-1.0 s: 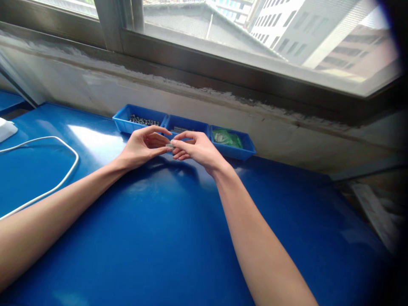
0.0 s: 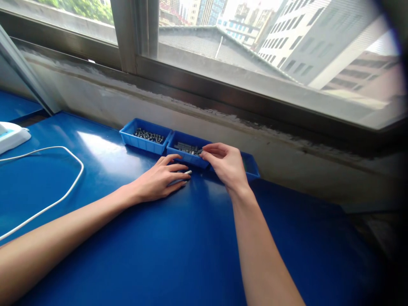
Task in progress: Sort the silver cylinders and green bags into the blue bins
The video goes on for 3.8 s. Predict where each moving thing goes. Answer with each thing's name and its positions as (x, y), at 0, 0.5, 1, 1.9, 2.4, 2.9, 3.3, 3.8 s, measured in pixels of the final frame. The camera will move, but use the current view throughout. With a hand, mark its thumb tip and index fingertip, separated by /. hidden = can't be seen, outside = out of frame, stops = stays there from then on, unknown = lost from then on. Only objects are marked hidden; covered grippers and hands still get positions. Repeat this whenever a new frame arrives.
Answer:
silver cylinder: (188, 173) (186, 169) (184, 165) (189, 152) hidden hidden hidden hidden
silver cylinder: (174, 168) (174, 168) (174, 168) (174, 168) (175, 169) (175, 162) (170, 156) (172, 163)
left hand: (184, 183)/(192, 178) (182, 178)/(189, 180) (183, 166)/(180, 161) (178, 159)/(178, 159) (177, 170)/(181, 169) (175, 163)/(180, 157) (171, 151)/(177, 149) (175, 154)/(179, 150)
right hand: (201, 153)/(201, 149) (211, 147)/(210, 145) (188, 166)/(183, 160) (184, 153)/(189, 152) (200, 149)/(199, 147) (188, 155)/(188, 153) (177, 162)/(180, 153) (177, 169)/(177, 160)

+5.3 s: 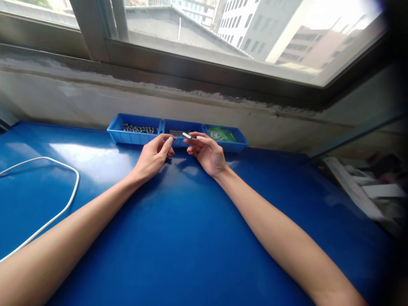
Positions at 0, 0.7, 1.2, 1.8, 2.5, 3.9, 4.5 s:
left hand: (174, 138)/(177, 139) (175, 147)/(177, 144) (175, 152)/(167, 153) (169, 159)/(159, 158) (170, 159)/(160, 158) (178, 149)/(173, 137) (180, 149)/(178, 144)
right hand: (197, 138)/(190, 135) (204, 137)/(196, 139) (193, 141)/(203, 155) (180, 159)/(186, 168) (179, 158)/(185, 168) (191, 148)/(187, 137) (191, 148)/(187, 147)

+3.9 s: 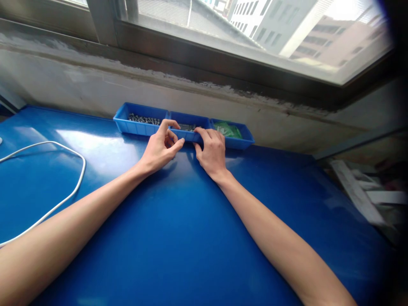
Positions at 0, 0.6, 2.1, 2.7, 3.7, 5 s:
pile of silver cylinders: (187, 128) (190, 129) (190, 132) (192, 133) (199, 146) (202, 154)
left hand: (184, 142)/(180, 130) (187, 142)/(184, 138) (181, 145)/(188, 146) (192, 153)/(198, 146) (198, 154)/(206, 144) (198, 156)/(205, 149)
right hand: (197, 141)/(193, 130) (196, 142)/(193, 140) (209, 127)/(209, 112) (209, 126)/(200, 121) (207, 133)/(200, 123) (209, 134)/(201, 124)

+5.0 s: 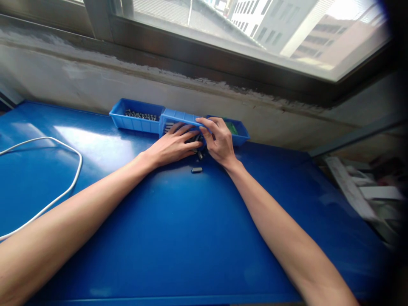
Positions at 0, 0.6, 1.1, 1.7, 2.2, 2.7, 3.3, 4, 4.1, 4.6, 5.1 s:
pile of silver cylinders: (196, 149) (196, 149) (193, 150) (195, 160) (196, 161) (191, 156) (191, 156) (191, 156) (191, 156) (190, 155) (177, 152)
left hand: (193, 152)/(201, 145) (196, 158)/(200, 150) (201, 179)/(207, 154) (201, 169)/(203, 153) (199, 169)/(203, 150) (194, 162)/(195, 146) (185, 151)/(184, 145) (177, 146)/(177, 141) (178, 146)/(177, 141) (182, 139)/(185, 138) (164, 137)/(170, 140)
right hand: (203, 129)/(197, 120) (203, 128)/(196, 120) (205, 131)/(199, 122) (203, 135)/(196, 125) (202, 140)/(194, 129) (203, 136)/(196, 125) (204, 111)/(202, 105) (192, 131)/(187, 124) (192, 130)/(187, 120) (193, 198)/(190, 157) (179, 162)/(183, 144)

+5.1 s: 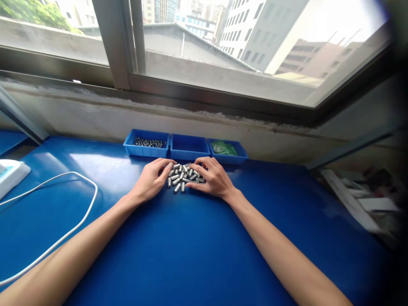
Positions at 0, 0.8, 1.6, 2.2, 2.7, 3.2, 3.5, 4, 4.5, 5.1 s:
blue plastic bin: (147, 144) (143, 142) (149, 147) (143, 147) (156, 151) (165, 154) (168, 153) (176, 153) (172, 150) (138, 138)
pile of silver cylinders: (184, 177) (208, 178) stops
pile of small metal screws: (149, 143) (144, 139) (149, 145) (152, 148) hidden hidden hidden hidden (172, 182) (172, 182)
left hand: (173, 165)/(178, 166) (147, 144)/(157, 155) (155, 150)/(160, 142) (151, 151)/(151, 150) (169, 166)/(162, 156) (177, 177)/(168, 152) (175, 176)/(167, 146) (179, 173)/(166, 138) (174, 165)/(159, 136) (135, 140)/(133, 130)
right hand: (187, 186)/(189, 168) (156, 147)/(153, 148) (180, 165)/(182, 144) (167, 179)/(166, 172) (178, 177)/(177, 167) (178, 176)/(177, 165) (179, 176)/(177, 165) (180, 175)/(177, 169) (180, 174)/(179, 165) (149, 164)/(150, 159)

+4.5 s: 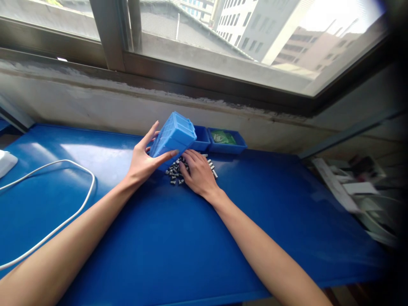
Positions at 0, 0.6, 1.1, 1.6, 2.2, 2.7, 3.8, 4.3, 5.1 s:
blue plastic bin: (173, 139) (136, 125) (143, 131) (145, 133) stops
blue plastic bin: (227, 141) (227, 141) (227, 141) (227, 141) (227, 141) (227, 142) (239, 151) (220, 139) (225, 148)
bunch of green bags: (223, 137) (223, 137) (223, 137) (223, 137) (223, 137) (223, 137) (237, 152) (193, 157) (202, 171)
pile of small metal screws: (174, 173) (174, 173) (174, 173) (174, 173) (169, 164) (178, 167) (178, 167) hidden hidden
left hand: (176, 153)/(158, 123) (135, 126)/(130, 116) (140, 138)/(115, 125) (147, 145)/(127, 125) (151, 145)/(158, 141) (180, 160)/(183, 151) (197, 189)/(183, 142) (195, 175)/(177, 129) (194, 168)/(195, 161)
right hand: (181, 162)/(179, 154) (150, 152)/(150, 147) (160, 139)/(158, 139) (161, 146)/(156, 136) (159, 172)/(164, 158) (232, 147)/(231, 144) (248, 171)/(259, 128) (222, 166)/(223, 120) (225, 170)/(211, 144)

